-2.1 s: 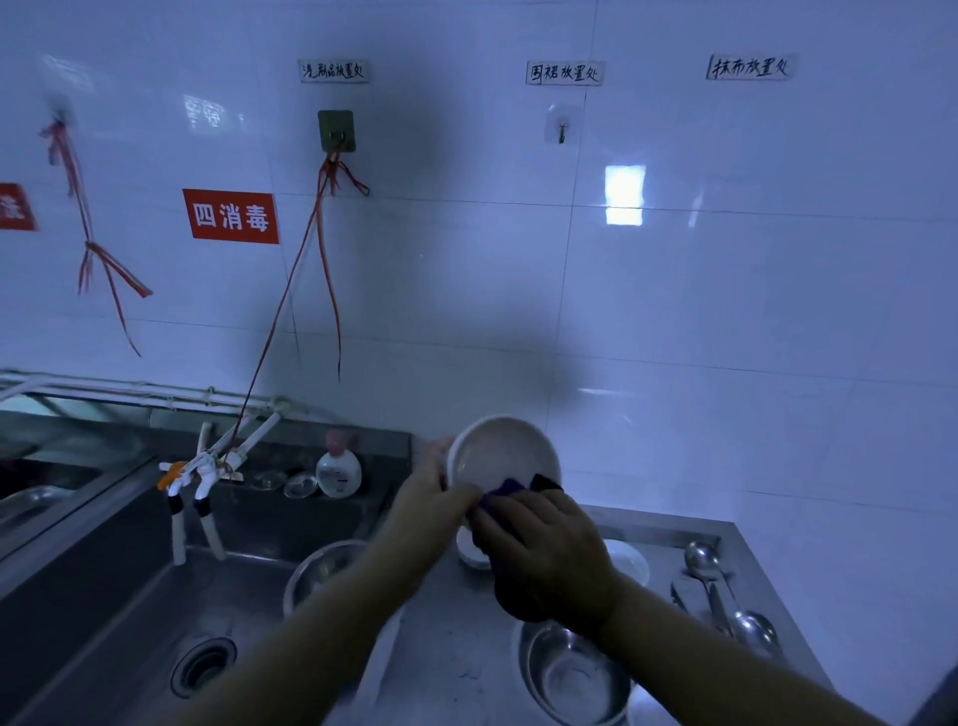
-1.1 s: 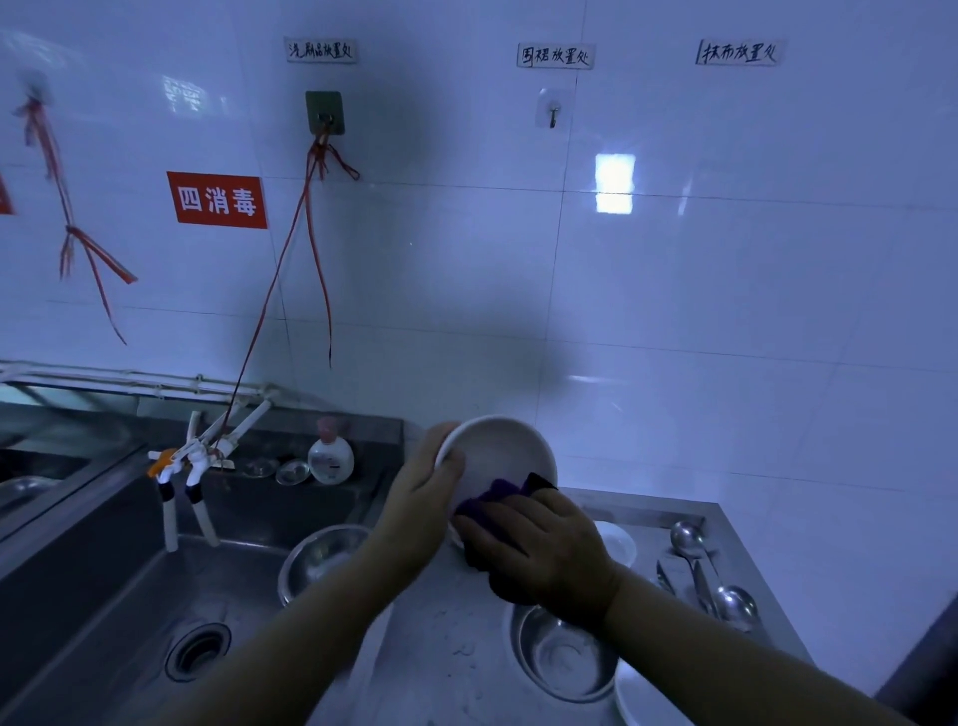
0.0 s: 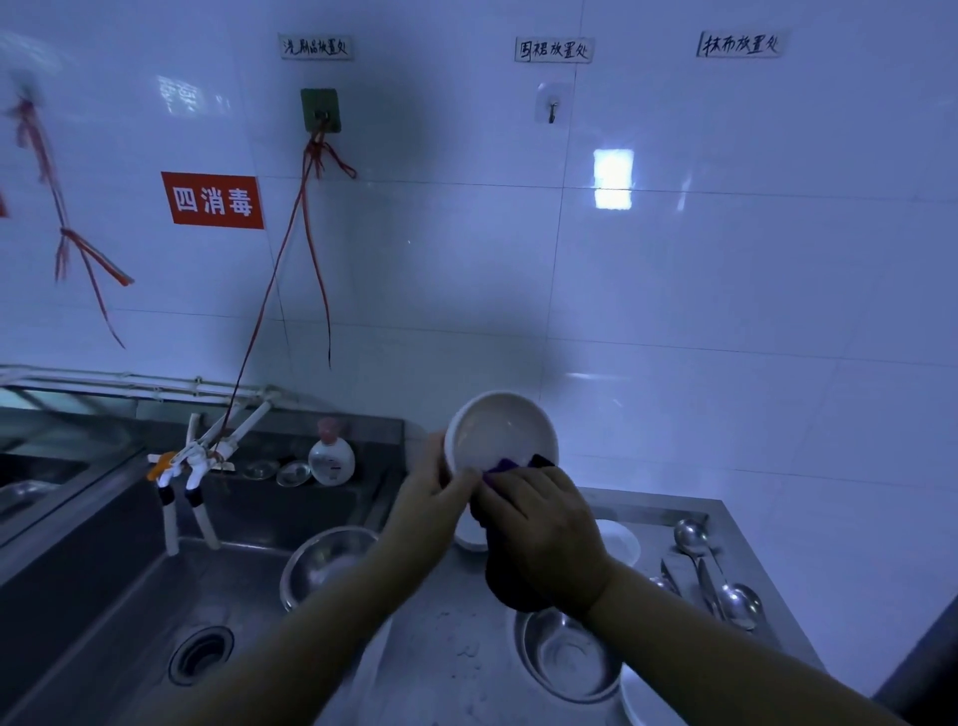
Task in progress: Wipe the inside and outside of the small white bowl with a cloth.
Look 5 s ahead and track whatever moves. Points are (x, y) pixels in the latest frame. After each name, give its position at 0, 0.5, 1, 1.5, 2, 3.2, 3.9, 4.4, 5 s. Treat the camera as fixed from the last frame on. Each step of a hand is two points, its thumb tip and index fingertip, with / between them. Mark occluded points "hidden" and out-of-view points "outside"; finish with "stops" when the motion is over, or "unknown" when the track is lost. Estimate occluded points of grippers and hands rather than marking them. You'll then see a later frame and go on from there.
purple and black cloth: (513, 569) (498, 506) (480, 513) (537, 502) (526, 616) (559, 570) (582, 564) (569, 540) (529, 531)
small white bowl: (501, 442) (476, 502) (481, 513) (479, 567) (492, 516) (521, 506) (552, 497) (528, 488) (497, 434)
left hand: (474, 470)/(476, 434) (459, 471)/(489, 449) (478, 478)/(508, 462) (486, 515)/(510, 519) (470, 500)/(494, 476) (522, 532)/(531, 518) (539, 526)/(555, 505) (529, 496)/(540, 480) (457, 448)/(488, 438)
right hand: (470, 509)/(469, 485) (501, 548)/(468, 538) (478, 533)/(449, 502) (515, 559)/(485, 570) (482, 591)/(472, 560) (553, 503)/(567, 441) (597, 437)/(576, 424) (572, 425)/(553, 411) (510, 498)/(502, 460)

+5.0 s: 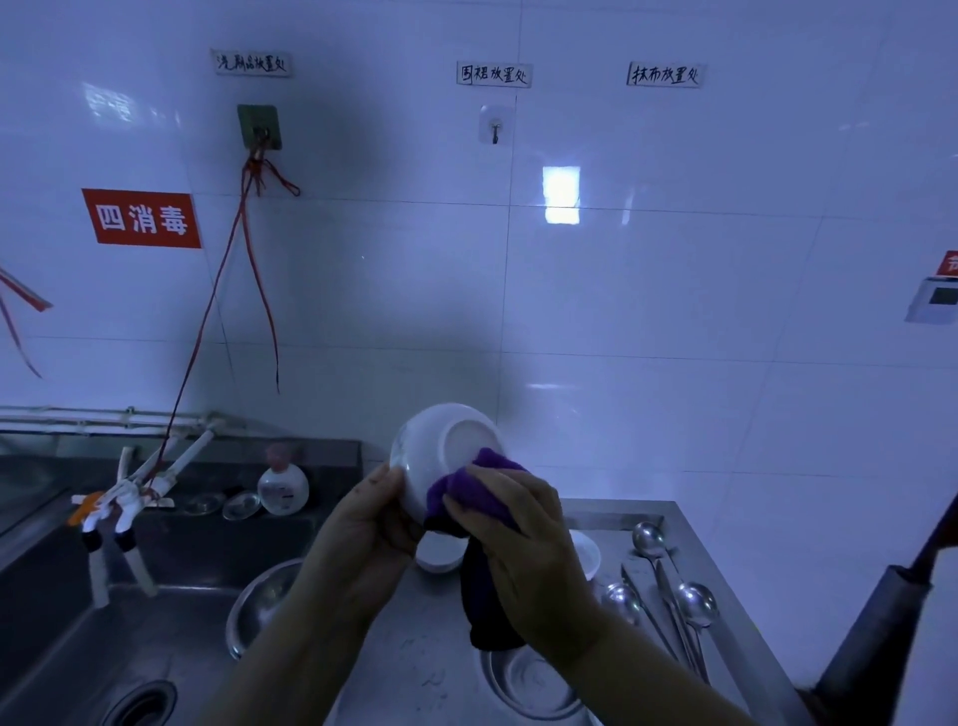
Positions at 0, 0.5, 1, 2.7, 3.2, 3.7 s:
purple and black cloth: (479, 554) (503, 548) (529, 546) (455, 470) (500, 574) (539, 666)
small white bowl: (446, 455) (450, 485) (458, 494) (447, 545) (430, 523) (416, 506)
left hand: (406, 473)/(437, 460) (413, 492)/(443, 469) (420, 487)/(449, 474) (436, 511)/(461, 490) unknown
right hand: (458, 522)/(450, 483) (491, 470)/(487, 445) (509, 456)/(503, 439) (453, 482)/(446, 474) unknown

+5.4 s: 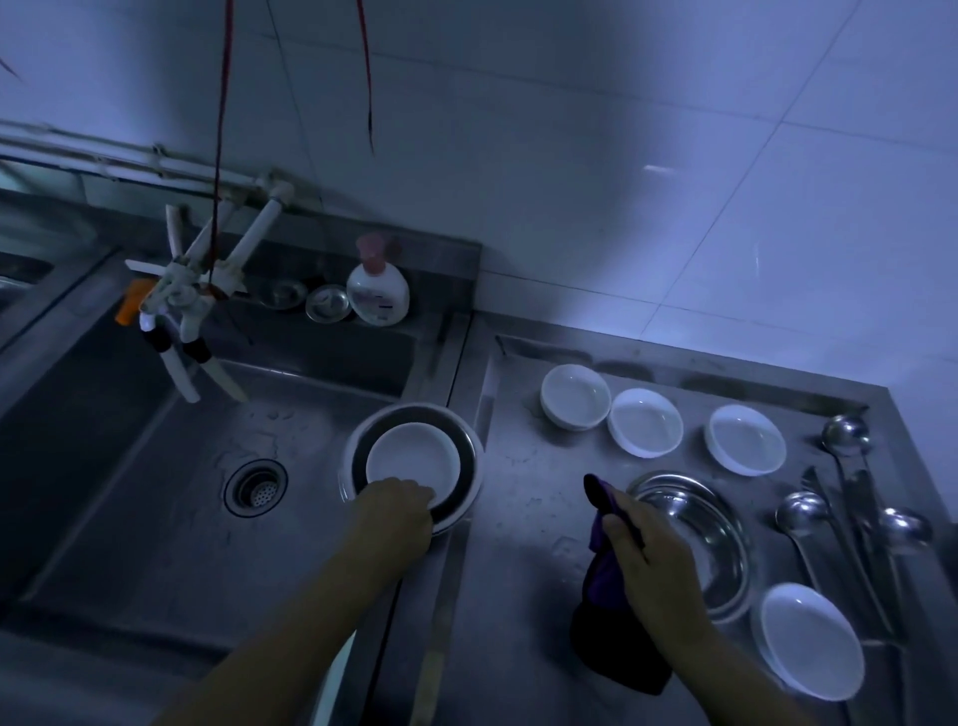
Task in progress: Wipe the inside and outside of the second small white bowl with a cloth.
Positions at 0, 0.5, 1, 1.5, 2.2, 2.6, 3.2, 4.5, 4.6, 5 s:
purple and black cloth: (611, 606) (690, 586) (721, 621) (772, 586) outside outside outside outside outside outside
small white bowl: (575, 397) (571, 398) (564, 407) (642, 472) (779, 528) (751, 515) (828, 534) (840, 566) (923, 468) (911, 523)
left hand: (421, 503)/(429, 488) (577, 417)/(554, 407) (565, 432)/(556, 421) (639, 516)/(637, 483) outside outside outside outside outside outside
right hand: (608, 522)/(597, 490) (699, 509)/(686, 480) (726, 567)/(720, 524) (767, 497)/(772, 455) outside outside outside outside outside outside

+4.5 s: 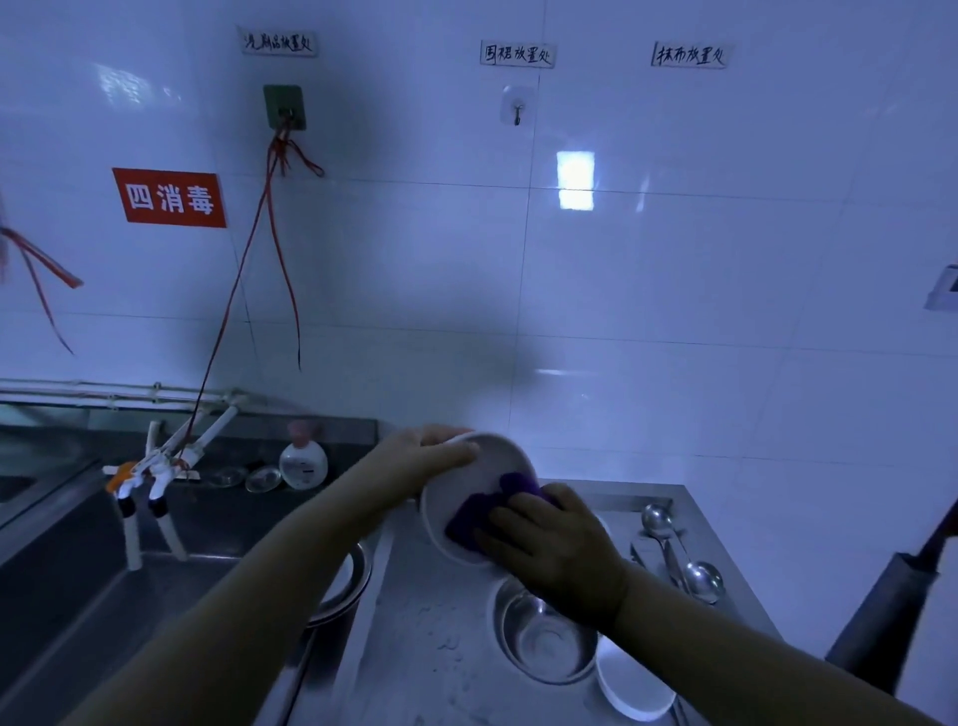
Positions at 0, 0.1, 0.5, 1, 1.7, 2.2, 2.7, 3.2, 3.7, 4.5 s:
purple and black cloth: (482, 512) (490, 481) (487, 500) (498, 521) (504, 529) (495, 486) (501, 509) (578, 574) (567, 511) (553, 530)
small white bowl: (476, 491) (505, 445) (500, 465) (510, 436) (507, 434) (507, 453) (499, 488) (515, 461) (514, 461) (520, 445)
left hand: (478, 452)/(485, 438) (484, 446)/(459, 414) (469, 452)/(486, 434) (478, 459)/(478, 430) (476, 456)/(478, 424) (495, 459)/(490, 447) (470, 481)/(488, 474) (476, 550)/(491, 517) (487, 491)/(498, 480) (487, 455)/(508, 434)
right hand: (491, 529)/(477, 520) (488, 499)/(482, 484) (487, 523)/(477, 507) (472, 494)/(478, 476) (474, 497)/(476, 472) (503, 499)/(495, 489) (511, 512)/(502, 513) (524, 521)/(516, 508) (556, 439)/(565, 396) (581, 412)/(556, 414)

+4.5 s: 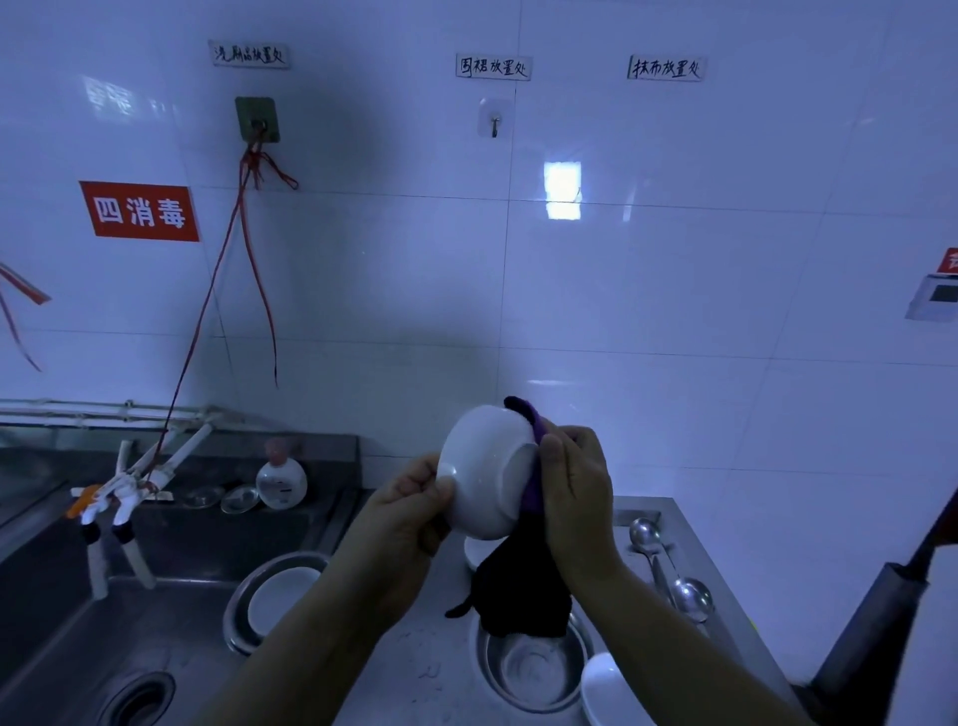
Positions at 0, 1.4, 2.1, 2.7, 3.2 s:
purple and black cloth: (522, 561) (511, 554) (471, 492) (474, 495) (497, 561)
small white bowl: (486, 472) (454, 469) (452, 456) (466, 441) (459, 455)
left hand: (450, 483)/(475, 460) (441, 473)/(463, 454) (428, 464)/(449, 464) (425, 456)/(456, 450) (426, 467)/(459, 451)
right hand: (552, 435)/(527, 436) (494, 445)/(483, 409) (468, 523)/(447, 486) (462, 514)/(451, 477) (521, 479)/(511, 440)

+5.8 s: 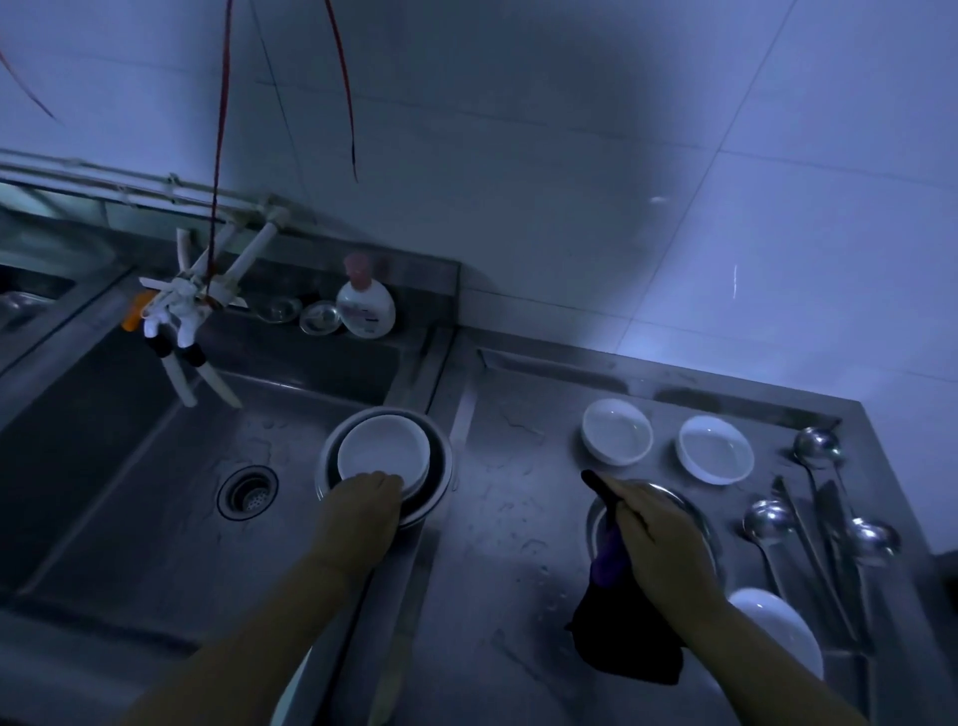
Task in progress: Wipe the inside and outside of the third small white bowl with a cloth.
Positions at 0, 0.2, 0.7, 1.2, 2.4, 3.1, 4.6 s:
purple and black cloth: (620, 606) (644, 610) (738, 574) (792, 581) outside (631, 682) outside
small white bowl: (615, 431) (615, 431) (627, 429) (630, 437) (700, 604) (662, 575) (682, 608)
left hand: (395, 503)/(388, 503) (458, 501)/(463, 472) (616, 449)/(602, 462) (613, 467)/(603, 466) (708, 670)/(618, 482) (587, 579)/(596, 532) (648, 609)/(676, 540)
right hand: (623, 503)/(590, 468) (653, 510)/(623, 471) (768, 496)/(756, 464) (800, 502)/(785, 471) (834, 581)/(897, 527) outside/(585, 659) (584, 703)/(582, 640)

